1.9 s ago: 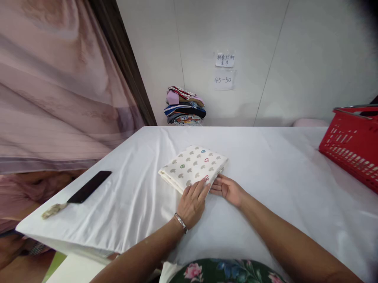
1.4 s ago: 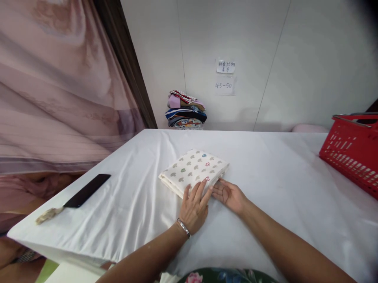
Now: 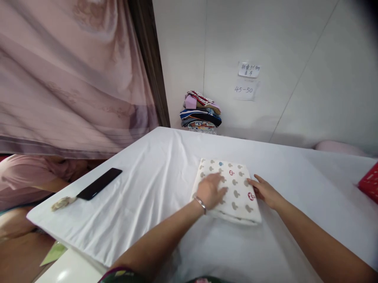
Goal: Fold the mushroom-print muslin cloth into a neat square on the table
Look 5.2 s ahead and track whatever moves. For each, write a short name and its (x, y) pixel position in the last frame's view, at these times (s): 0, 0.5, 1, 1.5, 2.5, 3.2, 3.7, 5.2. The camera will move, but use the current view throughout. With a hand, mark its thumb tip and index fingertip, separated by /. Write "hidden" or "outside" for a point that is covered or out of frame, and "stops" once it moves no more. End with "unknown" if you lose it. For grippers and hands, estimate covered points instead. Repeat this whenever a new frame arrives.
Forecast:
folded mushroom-print muslin cloth: (227, 189) (233, 185) (235, 186) (233, 187) (231, 185) (231, 186) (229, 185) (233, 173)
left hand: (227, 189)/(225, 179) (211, 175)/(208, 179) (216, 178)/(212, 179) (224, 184)/(223, 182) (213, 177)/(208, 179) (213, 178)/(208, 179) (215, 178)/(211, 177) unknown
right hand: (247, 179)/(254, 175) (246, 171)/(255, 163) (245, 169)/(251, 161) (241, 169)/(238, 155) (243, 173)/(249, 165) (250, 181)/(253, 169) (248, 181)/(245, 162) (263, 171)/(259, 154)

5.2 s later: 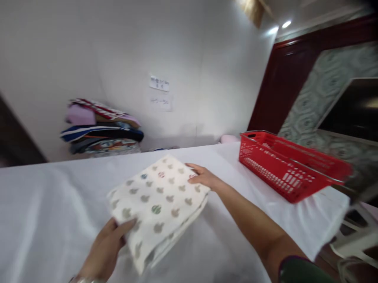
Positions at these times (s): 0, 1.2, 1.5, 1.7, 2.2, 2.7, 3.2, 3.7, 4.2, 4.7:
folded mushroom-print muslin cloth: (159, 204) (159, 216) (160, 215) (160, 216) (160, 216) (159, 217) (160, 214) (159, 211) stops
right hand: (187, 186)/(182, 168) (192, 218)/(185, 207) (191, 228)/(182, 226) (191, 226)/(183, 226) (189, 236)/(182, 237) (191, 233)/(186, 237) (194, 210)/(195, 215) (193, 212)/(193, 216) (194, 207)/(198, 213) (196, 211)/(196, 213)

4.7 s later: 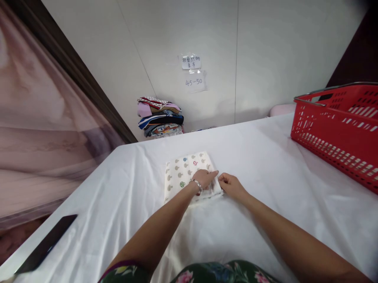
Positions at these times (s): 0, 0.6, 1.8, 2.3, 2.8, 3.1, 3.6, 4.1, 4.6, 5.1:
folded mushroom-print muslin cloth: (190, 175) (191, 176) (193, 180) (193, 180) (196, 180) (206, 178) (204, 178) (206, 177) (201, 179) (203, 178)
left hand: (217, 171)/(211, 181) (210, 175)/(211, 182) (203, 191)/(201, 179) (185, 188)/(183, 180) (176, 183)/(169, 180) (182, 186)/(179, 183) (171, 175)/(170, 167) (167, 172)/(171, 168) (190, 175)/(187, 167) (176, 170)/(166, 167)
right hand: (220, 183)/(220, 184) (218, 182)/(220, 184) (220, 181)/(225, 188) (215, 182)/(224, 187) (209, 170)/(212, 161) (220, 163)/(222, 153) (200, 198)/(195, 186) unknown

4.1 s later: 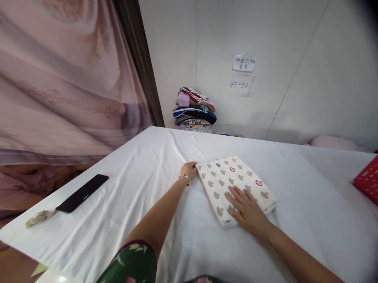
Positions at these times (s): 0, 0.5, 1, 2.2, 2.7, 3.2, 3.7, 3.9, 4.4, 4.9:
folded mushroom-print muslin cloth: (234, 188) (231, 189) (232, 188) (218, 179) stops
left hand: (194, 168)/(198, 164) (219, 180)/(216, 170) (206, 169)/(194, 162) (203, 196)/(207, 192) (229, 209)/(234, 205) (226, 209)/(232, 204) (225, 215)/(235, 204) (227, 208)/(233, 201) stops

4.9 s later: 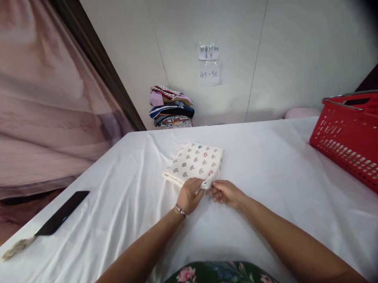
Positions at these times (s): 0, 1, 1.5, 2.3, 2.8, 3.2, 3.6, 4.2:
left hand: (202, 188)/(208, 182) (204, 190)/(209, 179) (181, 162)/(177, 159) (208, 172)/(208, 162) (211, 174)/(214, 164) (204, 172)/(202, 162) (203, 174)/(202, 164) (183, 164)/(181, 166)
right hand: (211, 183)/(209, 187) (214, 177)/(211, 178) (214, 177)/(213, 182) (214, 176)/(212, 176) (214, 177)/(213, 180) (218, 167)/(215, 163) (203, 164)/(204, 155) (214, 169)/(222, 158)

